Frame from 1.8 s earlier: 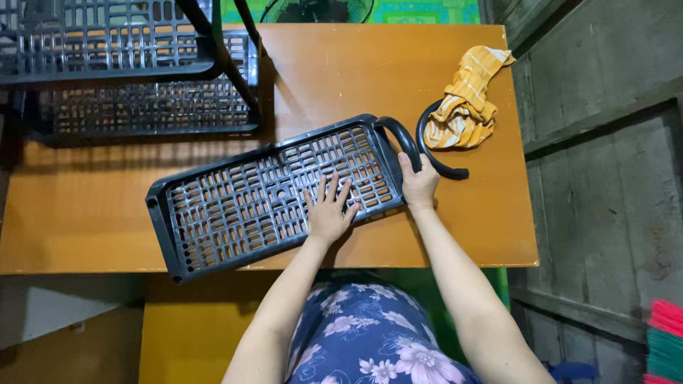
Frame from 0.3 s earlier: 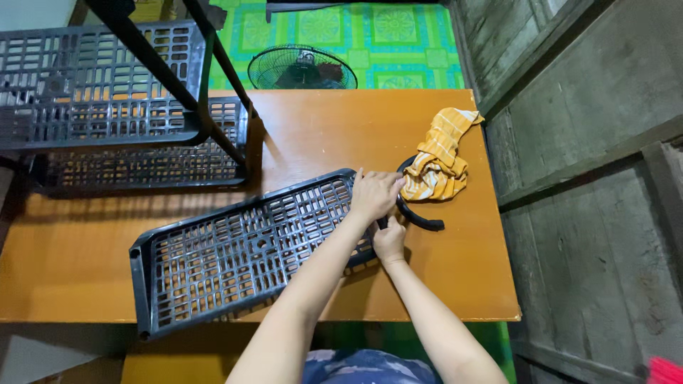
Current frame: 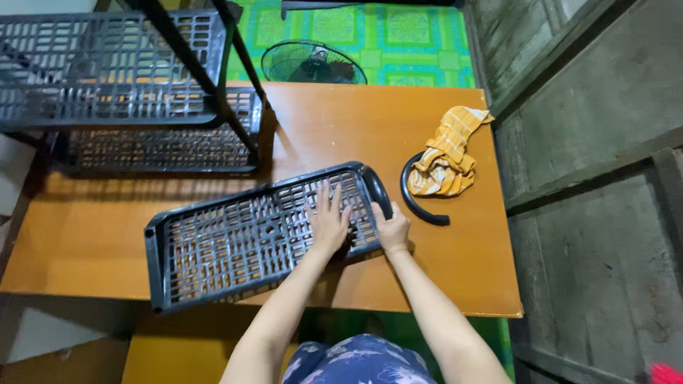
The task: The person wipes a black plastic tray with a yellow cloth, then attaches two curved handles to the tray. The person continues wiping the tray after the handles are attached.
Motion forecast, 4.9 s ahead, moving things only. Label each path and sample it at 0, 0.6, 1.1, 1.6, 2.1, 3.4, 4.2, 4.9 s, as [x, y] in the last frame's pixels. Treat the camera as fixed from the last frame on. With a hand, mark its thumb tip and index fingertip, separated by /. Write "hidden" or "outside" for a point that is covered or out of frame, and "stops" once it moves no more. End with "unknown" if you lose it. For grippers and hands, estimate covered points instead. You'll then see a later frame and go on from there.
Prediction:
curved black handle: [377, 190] [336, 208] [327, 204] [326, 205] [300, 206] [321, 213] [341, 182] [411, 85]
left hand: [351, 207]/[340, 185] [344, 230]/[334, 208] [346, 230]/[336, 208] [346, 230]/[337, 209] [346, 230]/[337, 208] [354, 261]/[343, 221] [364, 184]/[360, 168] [408, 169]/[403, 170]
right hand: [375, 204]/[382, 208] [361, 174]/[376, 167] [365, 173]/[378, 170] [365, 173]/[379, 171] [368, 188]/[372, 187] [377, 181]/[382, 196] [380, 184]/[387, 192] [372, 195]/[381, 181]

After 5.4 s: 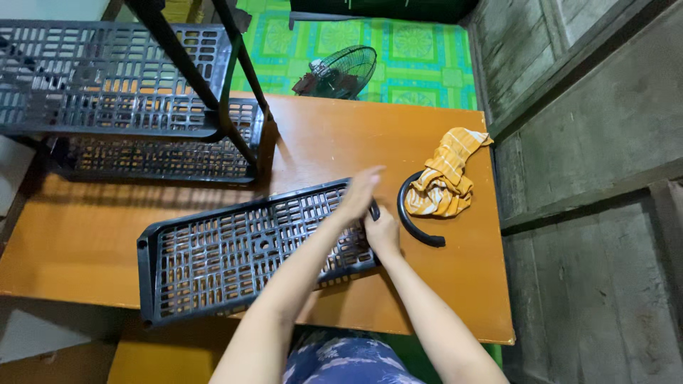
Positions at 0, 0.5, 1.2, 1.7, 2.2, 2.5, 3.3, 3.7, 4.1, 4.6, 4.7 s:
black plastic tray: [265, 246] [264, 238] [278, 236] [280, 221] [313, 200] [331, 191] [343, 195] [343, 193] [342, 191] [341, 197] [339, 198]
curved black handle: [374, 209] [306, 251] [345, 239] [286, 171] stops
curved black handle: [402, 212] [402, 212] [402, 212] [402, 212] [402, 212] [402, 212] [402, 212] [404, 216] [409, 210] [358, 263] [356, 269]
left hand: [376, 176]/[382, 166] [185, 254]/[152, 245] [174, 249]/[172, 256] [195, 255]/[192, 260] [269, 269]/[258, 284] [321, 288]/[322, 299] [308, 257]/[299, 243] [308, 259]/[298, 241] [310, 267]/[296, 241] [302, 271]/[299, 247] [302, 271]/[304, 250]
right hand: [365, 210]/[373, 209] [363, 200]/[376, 209] [392, 223]/[415, 220] [324, 228]/[335, 217] [323, 241]/[341, 225] [362, 236]/[367, 224] [398, 239]/[408, 225] [410, 242]/[416, 220] [414, 229]/[424, 219] [399, 268]/[397, 262] [396, 273]/[394, 265]

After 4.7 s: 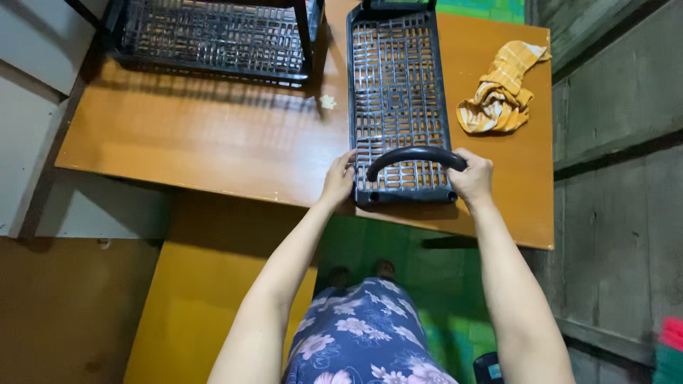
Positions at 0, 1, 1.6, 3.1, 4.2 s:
black plastic tray: [395, 98] [393, 97] [392, 95] [394, 97] [405, 110]
curved black handle: [414, 154] [398, 185] [408, 182] [410, 185] [432, 190]
left hand: [351, 170]/[355, 149] [371, 198]/[373, 182] [367, 199]/[368, 180] [370, 202]/[369, 183] [447, 199]/[444, 174]
right hand: [450, 164]/[450, 156] [396, 197]/[395, 174] [378, 195]/[380, 181] [377, 199]/[380, 183] [460, 208]/[458, 189]

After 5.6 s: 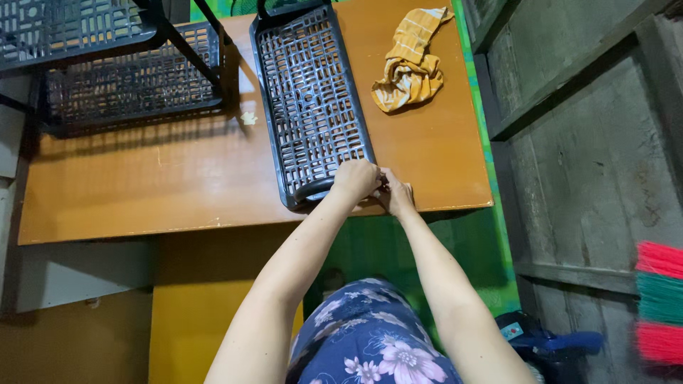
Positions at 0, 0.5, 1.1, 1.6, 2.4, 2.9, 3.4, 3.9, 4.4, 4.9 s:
black plastic tray: [312, 101] [309, 104] [303, 100] [304, 98] [304, 104] [299, 97] [303, 97] [300, 98] [298, 101] [297, 92]
left hand: [376, 184]/[367, 180] [381, 176]/[371, 174] [349, 168]/[343, 172] [344, 166]/[345, 166] [312, 175]/[319, 181] [333, 158]/[336, 173] [323, 157]/[330, 169] [301, 200]/[297, 188] stops
right hand: [370, 191]/[375, 172] [371, 193]/[377, 171] [378, 166]/[373, 161] [348, 145]/[345, 165] [350, 147]/[348, 169] [349, 147]/[350, 169] [353, 146]/[352, 167] [355, 141]/[355, 162] [299, 197]/[306, 178] [305, 195]/[313, 180]

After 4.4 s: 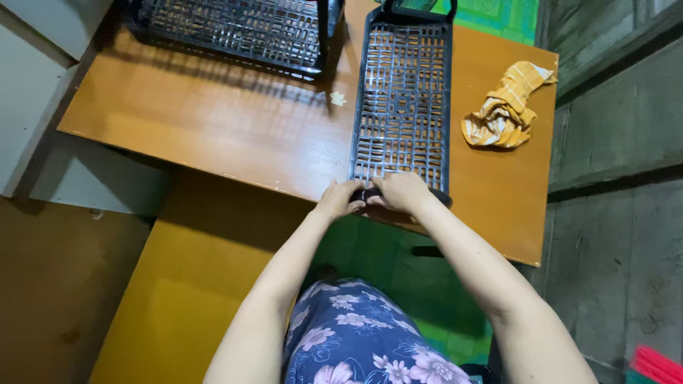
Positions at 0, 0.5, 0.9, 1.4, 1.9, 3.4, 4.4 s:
black plastic tray: [401, 107] [405, 98] [403, 90] [409, 109] [411, 111] [413, 111] [389, 112]
curved black handle: [403, 193] [411, 196] [412, 194] [405, 197] [405, 203] [403, 196] [336, 184]
left hand: [362, 205]/[363, 188] [366, 204]/[367, 188] [367, 202]/[367, 188] [390, 179]/[391, 173] [435, 190]/[430, 184] [374, 206]/[372, 194] [313, 170]/[308, 161]
right hand: [369, 200]/[381, 184] [373, 199]/[383, 188] [372, 198]/[381, 186] [455, 153]/[438, 158] [437, 177]/[427, 185] [465, 186]/[443, 191] [392, 207]/[392, 199]

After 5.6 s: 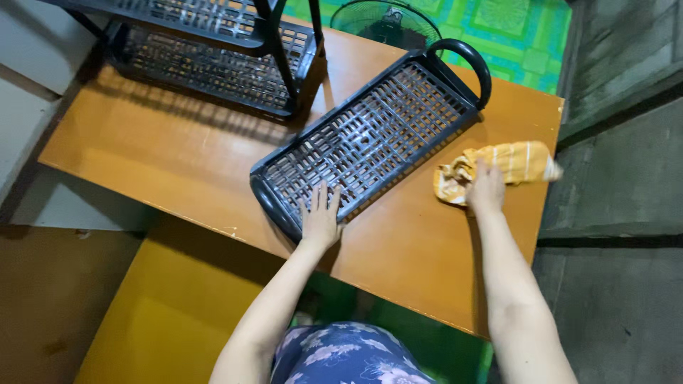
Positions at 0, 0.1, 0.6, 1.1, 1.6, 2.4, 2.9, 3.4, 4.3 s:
black plastic tray: [363, 140] [362, 138] [353, 161] [355, 170] [356, 169] [350, 169] [348, 167] stops
curved black handle: [273, 209] [273, 209] [273, 209] [259, 207] stops
yellow checked cloth: [491, 171] [475, 178] [430, 182] [294, 211] [404, 182] [414, 160] [300, 166] [349, 148] [407, 137]
left hand: [346, 225]/[336, 187] [338, 224]/[339, 188] [313, 230]/[327, 208] [259, 190]/[250, 168] [254, 182]/[247, 166] [243, 176]/[238, 162] stops
right hand: [467, 186]/[479, 157] [457, 182]/[466, 163] [439, 180]/[446, 167] [291, 243]/[281, 222] [388, 197]/[398, 174] [386, 174]/[403, 146] [297, 184]/[289, 167] [336, 174]/[338, 148] [398, 161]/[404, 137]

